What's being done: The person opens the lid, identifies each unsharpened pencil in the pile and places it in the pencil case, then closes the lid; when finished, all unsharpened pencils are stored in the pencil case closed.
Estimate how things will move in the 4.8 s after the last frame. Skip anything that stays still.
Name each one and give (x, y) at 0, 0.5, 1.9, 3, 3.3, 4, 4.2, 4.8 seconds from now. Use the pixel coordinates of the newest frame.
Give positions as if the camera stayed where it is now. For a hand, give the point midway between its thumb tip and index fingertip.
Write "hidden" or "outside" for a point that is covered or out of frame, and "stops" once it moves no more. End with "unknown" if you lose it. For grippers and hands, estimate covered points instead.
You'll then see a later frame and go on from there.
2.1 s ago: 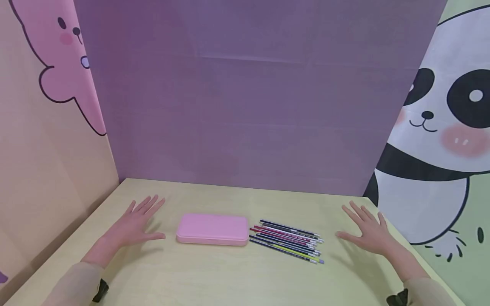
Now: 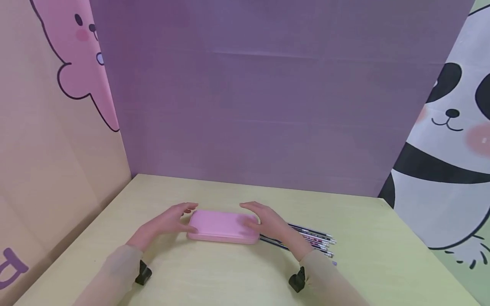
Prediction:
pink pencil case: (223, 227) (223, 227) (219, 221) (217, 219) (217, 218) (218, 219) (219, 222) (223, 222)
right hand: (252, 212) (238, 221) (236, 222) (238, 217) (238, 217) (239, 216) (239, 216) (251, 209)

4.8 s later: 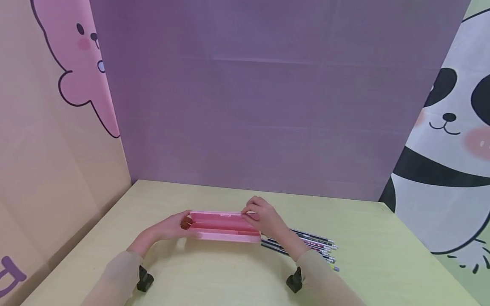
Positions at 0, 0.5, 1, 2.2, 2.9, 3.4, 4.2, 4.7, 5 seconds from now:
right hand: (251, 214) (260, 211) (266, 212) (264, 225) (264, 226) (264, 227) (272, 220) (286, 216) (295, 218)

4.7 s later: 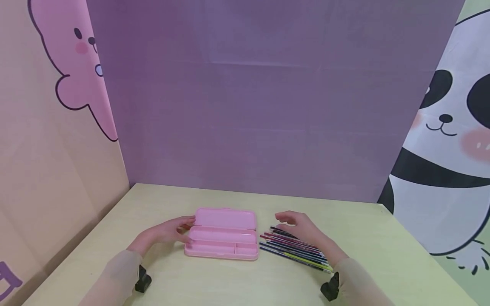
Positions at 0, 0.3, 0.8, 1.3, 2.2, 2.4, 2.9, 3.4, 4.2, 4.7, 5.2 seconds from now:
dark unsharpened pencil: hidden hidden (298, 234) (298, 234) (297, 234) (297, 234) (299, 230) (290, 223) (267, 226) (249, 228) (237, 228)
right hand: (284, 219) (294, 220) (307, 223) (317, 230) (320, 237) (320, 237) (320, 231) (312, 224) (292, 227) (276, 227) (263, 226)

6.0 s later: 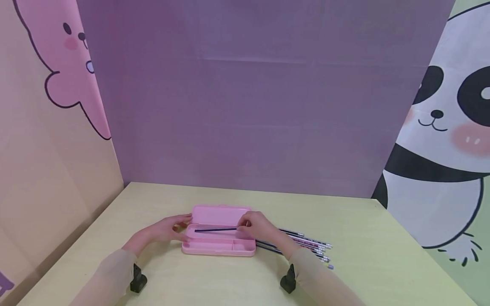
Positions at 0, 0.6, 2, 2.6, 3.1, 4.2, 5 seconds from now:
right hand: (247, 226) (244, 226) (243, 224) (247, 221) (258, 218) (292, 221) (309, 229)

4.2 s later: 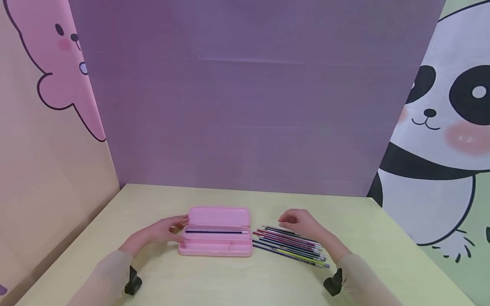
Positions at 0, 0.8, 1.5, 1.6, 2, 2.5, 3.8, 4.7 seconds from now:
dark unsharpened pencil: hidden (294, 235) (294, 235) (294, 235) (293, 235) (293, 233) (279, 222) (261, 222)
right hand: (289, 221) (306, 229) (313, 234) (313, 235) (313, 235) (313, 234) (301, 222) (285, 223)

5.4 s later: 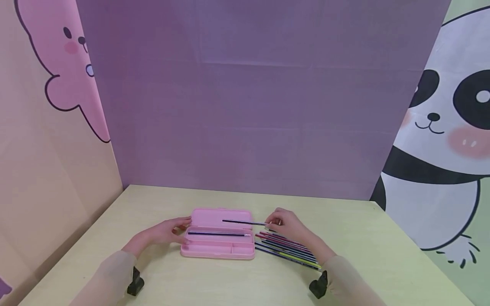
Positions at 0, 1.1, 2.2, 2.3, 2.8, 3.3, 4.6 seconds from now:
dark unsharpened pencil: (251, 223) (225, 228) (218, 235) stops
right hand: (274, 223) (251, 226) (241, 232) (241, 233) (241, 232) (246, 226) (268, 224)

